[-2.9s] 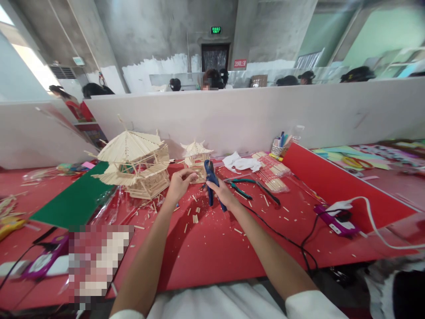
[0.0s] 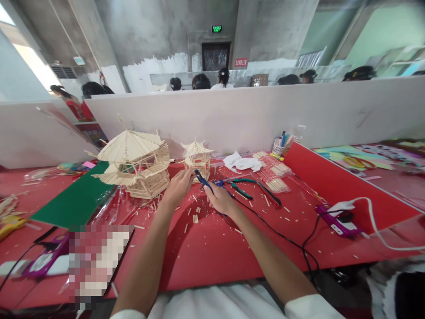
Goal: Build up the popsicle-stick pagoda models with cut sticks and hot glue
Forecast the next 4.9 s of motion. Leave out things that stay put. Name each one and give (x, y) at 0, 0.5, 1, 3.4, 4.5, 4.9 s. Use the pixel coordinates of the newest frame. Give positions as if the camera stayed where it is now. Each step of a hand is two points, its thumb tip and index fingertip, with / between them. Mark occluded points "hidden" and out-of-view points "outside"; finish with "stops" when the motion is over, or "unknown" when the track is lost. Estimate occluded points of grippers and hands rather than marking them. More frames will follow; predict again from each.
blue-handled cutting pliers: (207, 185) (206, 184) (210, 183) (217, 211) stops
right hand: (205, 187)/(203, 190) (205, 185)/(204, 191) (209, 185)/(210, 191) (203, 218)/(201, 220) (219, 188)/(221, 187) (220, 189)/(226, 190)

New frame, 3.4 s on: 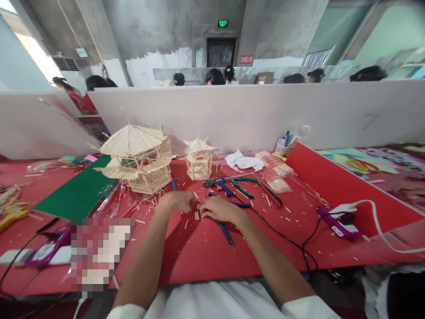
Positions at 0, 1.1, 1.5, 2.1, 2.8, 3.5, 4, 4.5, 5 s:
blue hot glue gun: (220, 184) (217, 183) (219, 183) (224, 164) (222, 165) (224, 165) (221, 169) (232, 161) (233, 162)
small wooden stick: hidden hidden hidden (191, 173) (204, 175) (202, 171) (202, 173) hidden hidden
right hand: (204, 215)/(202, 217) (220, 186)/(223, 184) (222, 187)/(227, 188) (226, 173)/(226, 171) (225, 174)/(225, 174) (226, 173)/(227, 174) (223, 174)/(227, 179) (231, 169)/(233, 170) (230, 169)/(232, 169)

